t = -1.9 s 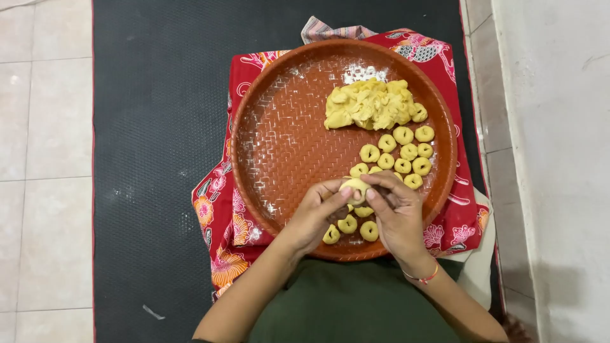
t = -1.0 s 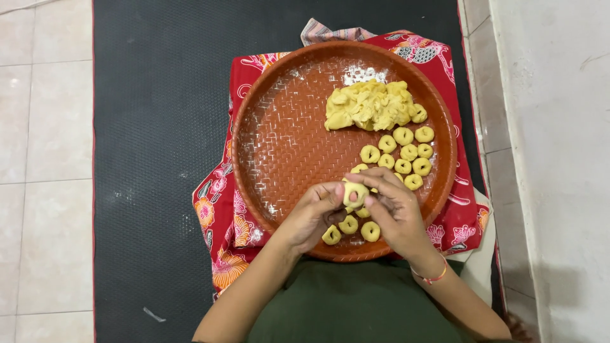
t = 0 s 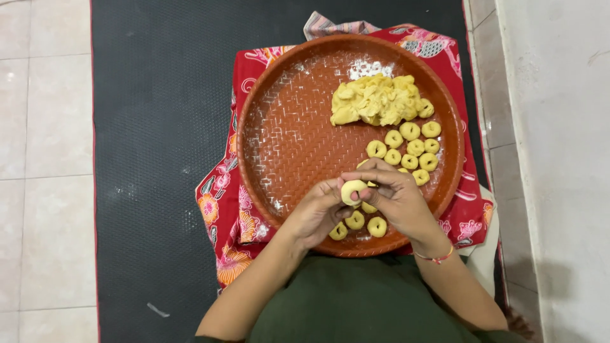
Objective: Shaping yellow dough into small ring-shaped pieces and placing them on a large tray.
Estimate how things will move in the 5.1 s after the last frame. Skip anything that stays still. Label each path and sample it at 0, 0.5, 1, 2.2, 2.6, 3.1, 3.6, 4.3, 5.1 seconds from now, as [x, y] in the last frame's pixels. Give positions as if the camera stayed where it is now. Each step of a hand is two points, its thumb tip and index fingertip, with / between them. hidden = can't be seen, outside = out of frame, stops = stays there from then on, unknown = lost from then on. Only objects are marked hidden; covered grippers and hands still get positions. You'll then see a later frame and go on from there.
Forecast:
yellow dough ring: [354, 192] [349, 188] [334, 182] hidden [308, 187] stops
small yellow dough ball: hidden hidden hidden hidden hidden hidden [364, 105] [369, 116] [348, 159]
left hand: [346, 178]/[358, 191] [333, 172]/[350, 176] [338, 191]/[329, 188] [337, 180]/[330, 158] [369, 132]/[364, 67] [361, 117]/[373, 64] [360, 118]/[372, 67] stops
right hand: [357, 191]/[344, 174] [351, 189]/[344, 171] [337, 184]/[332, 169] [376, 106]/[371, 90] [384, 103]/[370, 91] [375, 105]/[364, 94] [379, 112]/[364, 102] [367, 117]/[365, 114] [347, 164]/[341, 155]

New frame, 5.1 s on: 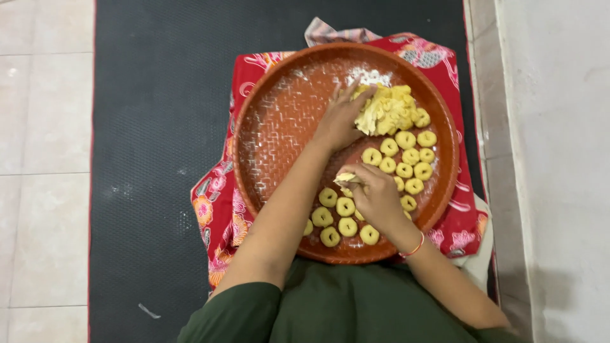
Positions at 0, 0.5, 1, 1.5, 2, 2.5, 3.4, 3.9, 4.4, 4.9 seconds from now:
small yellow dough ball: [346, 179] [396, 175] [394, 193] [371, 185] [378, 188] [365, 196] [337, 214] [339, 224] [335, 230] [329, 236]
small yellow dough scrap: hidden hidden hidden hidden hidden hidden hidden hidden [355, 225] [374, 222]
left hand: [359, 138]/[369, 92] [371, 154]/[381, 108] [328, 214]/[339, 209] [323, 211]/[333, 208] [330, 216]/[337, 212] [340, 227]/[341, 219] [345, 218]/[342, 219] [348, 223]/[340, 238] [343, 230]/[335, 246] [332, 234]/[341, 238]
right hand: [346, 183]/[340, 175] [406, 163]/[398, 156] [407, 161]/[393, 171] [382, 176]/[379, 169] [385, 176]/[376, 172] [408, 168]/[399, 202] [346, 219]/[341, 208] [345, 220]/[344, 225] [362, 219]/[352, 231] [380, 209]/[368, 223]

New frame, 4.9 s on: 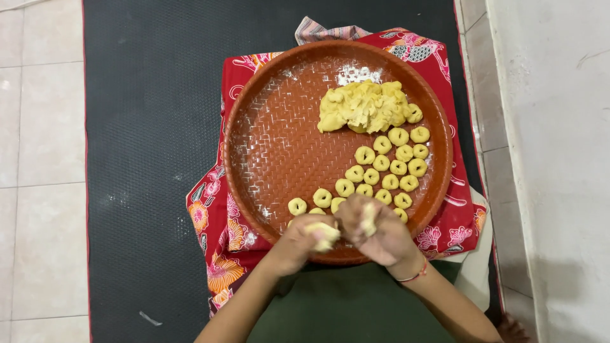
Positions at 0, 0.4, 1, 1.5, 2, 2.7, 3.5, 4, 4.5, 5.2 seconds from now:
small yellow dough ball: [323, 235] [315, 218] [319, 214] [326, 214] [326, 209] [337, 210] [338, 213] [338, 209] [340, 212] [335, 213]
small yellow dough scrap: [368, 219] [392, 110] hidden hidden hidden hidden hidden hidden hidden hidden
left hand: [326, 233]/[336, 236] [302, 214]/[321, 219] [319, 220]/[328, 221] [325, 216]/[333, 226] [323, 206]/[334, 224] [340, 223]/[342, 224] [333, 211]/[333, 235] [339, 212]/[335, 228] [334, 214]/[327, 235] [327, 209]/[329, 226]
right hand: [373, 205]/[363, 220] [393, 116]/[395, 102] [360, 131]/[368, 103] [327, 221]/[321, 208] [335, 226]/[330, 212] [345, 206]/[345, 202] [334, 225]/[333, 205] [336, 215]/[337, 203] [340, 222]/[335, 200] [341, 218]/[340, 206]

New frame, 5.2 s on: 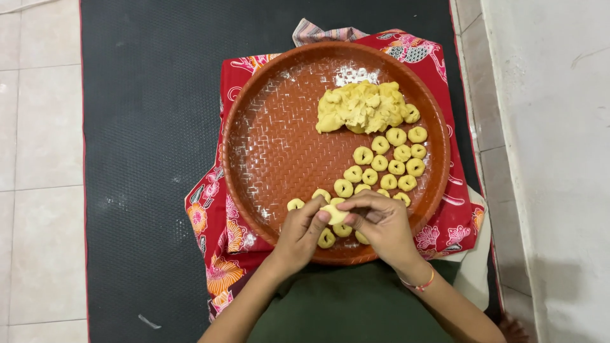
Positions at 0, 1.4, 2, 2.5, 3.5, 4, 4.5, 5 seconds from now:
left hand: [325, 209]/[328, 226] [331, 205]/[338, 225] [327, 206]/[341, 226] [324, 205]/[344, 208] [335, 224]/[329, 223] [330, 216]/[335, 231] [317, 202]/[333, 218] [318, 219]/[328, 233]
right hand: [339, 217]/[338, 206] [334, 219]/[336, 200] [332, 216]/[328, 202] [330, 228]/[323, 200] [337, 219]/[331, 205] [334, 226]/[331, 205] [328, 215]/[322, 206] [337, 221]/[340, 212]

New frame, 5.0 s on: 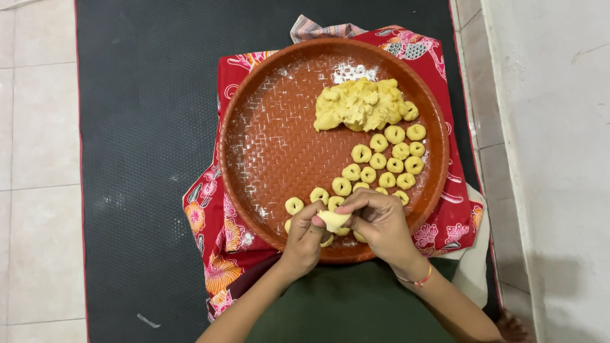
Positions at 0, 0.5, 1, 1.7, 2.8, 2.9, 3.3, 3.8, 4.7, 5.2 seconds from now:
small yellow dough ball: [334, 220] [336, 212] [340, 210] [334, 197] [331, 205] [334, 205] [333, 194] [343, 197] stops
left hand: [316, 218]/[327, 232] [334, 219]/[329, 230] [341, 218]/[333, 222] [332, 204]/[334, 225] [327, 208]/[329, 215] [330, 210]/[329, 221] [338, 202]/[333, 211] [340, 196]/[348, 213] [347, 206]/[339, 207] [339, 194]/[341, 211]
right hand: [336, 220]/[339, 211] [333, 223]/[330, 197] [342, 213]/[335, 201] [340, 214]/[345, 193] [341, 216]/[340, 193] [335, 211]/[336, 196] [343, 192]/[341, 183] [348, 190]/[348, 189] [343, 201]/[347, 189] [349, 188]/[348, 175]

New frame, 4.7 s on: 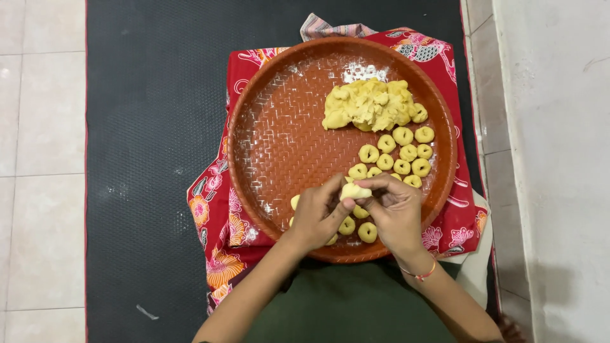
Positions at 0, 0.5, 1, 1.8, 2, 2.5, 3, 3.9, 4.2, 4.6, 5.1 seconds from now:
small yellow dough ball: [356, 191] [353, 194] [349, 189] [350, 199] [353, 198] [344, 199] [351, 202] [349, 197] [349, 196] [350, 202] [355, 187]
left hand: [356, 202]/[347, 203] [348, 190]/[348, 207] [342, 192]/[349, 206] [340, 199]/[348, 218] [343, 195]/[347, 195] [329, 194]/[339, 211] [345, 204]/[350, 203] [337, 192]/[350, 208] [342, 191]/[356, 198] [338, 194]/[356, 204] [348, 188]/[355, 190]
right hand: [351, 197]/[355, 186] [356, 184]/[356, 172] [339, 206]/[347, 176] [355, 205]/[358, 194] [357, 202]/[362, 194] [353, 194]/[353, 187] [348, 206]/[349, 192] [347, 202]/[350, 183] [351, 206]/[359, 192] [345, 215]/[351, 188] [359, 189]/[348, 182]

